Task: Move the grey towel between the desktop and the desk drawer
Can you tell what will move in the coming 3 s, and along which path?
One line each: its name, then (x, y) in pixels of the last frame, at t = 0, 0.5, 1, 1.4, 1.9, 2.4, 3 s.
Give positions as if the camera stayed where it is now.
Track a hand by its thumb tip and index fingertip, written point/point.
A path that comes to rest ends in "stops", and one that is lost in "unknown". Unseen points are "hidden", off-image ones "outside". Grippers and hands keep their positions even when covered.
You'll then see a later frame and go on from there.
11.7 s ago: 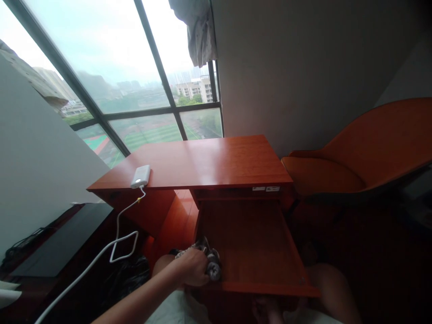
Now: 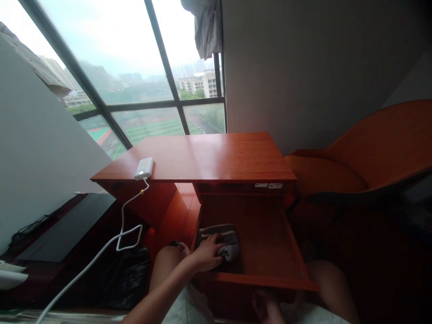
grey towel: (219, 245) (219, 211) (222, 203) (234, 228) (244, 257) (243, 226) (243, 203)
left hand: (220, 263)/(229, 249) (223, 223)/(228, 207) (226, 206)/(230, 195) (245, 248)/(248, 230) (251, 271)/(247, 270) (248, 247)/(254, 226) (250, 206)/(253, 194)
right hand: (255, 290)/(261, 290) (255, 289)/(261, 289) (256, 278)/(259, 283) (263, 279)/(262, 277) (262, 276)/(261, 275) (262, 276)/(260, 275) (280, 266)/(278, 266)

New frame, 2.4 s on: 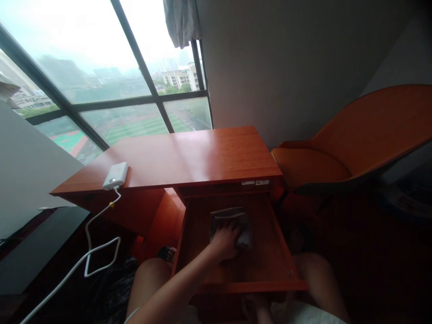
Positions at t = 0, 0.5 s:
grey towel: (231, 229) (231, 203)
left hand: (237, 251)/(242, 227) (238, 206)/(241, 193)
right hand: (252, 280)/(250, 278) (270, 267)/(268, 266)

